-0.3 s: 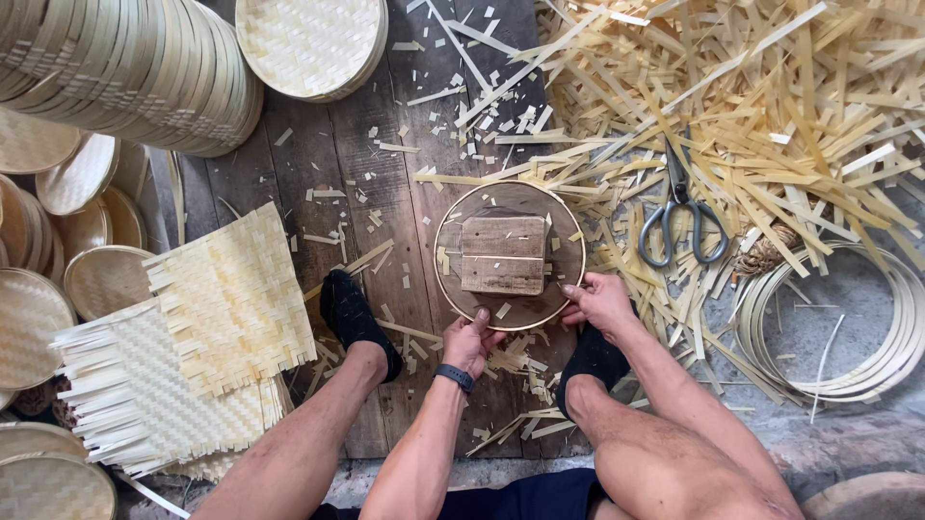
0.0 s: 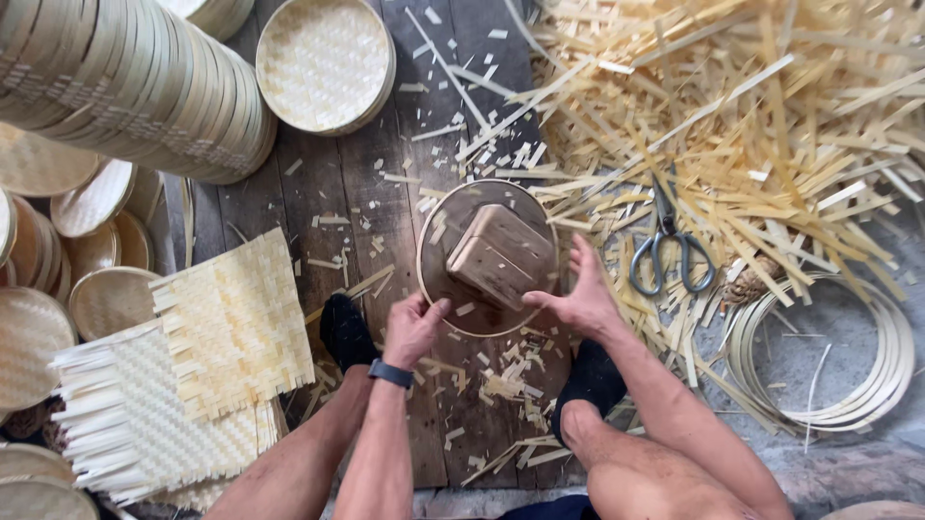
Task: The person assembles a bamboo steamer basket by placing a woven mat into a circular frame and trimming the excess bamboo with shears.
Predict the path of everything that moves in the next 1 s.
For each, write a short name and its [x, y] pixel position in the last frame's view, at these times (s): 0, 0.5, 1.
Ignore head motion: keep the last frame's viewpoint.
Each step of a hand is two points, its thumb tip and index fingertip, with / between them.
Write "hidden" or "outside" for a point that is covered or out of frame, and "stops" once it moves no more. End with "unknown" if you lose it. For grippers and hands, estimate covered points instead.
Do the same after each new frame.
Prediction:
round wooden mold with block handle and bamboo rim: [488, 259] [518, 244] [526, 264]
left hand: [449, 305]/[445, 298] [466, 257]/[465, 239] [470, 253]/[465, 226]
right hand: [524, 303]/[580, 237] [495, 296]/[565, 218] [542, 321]/[575, 241]

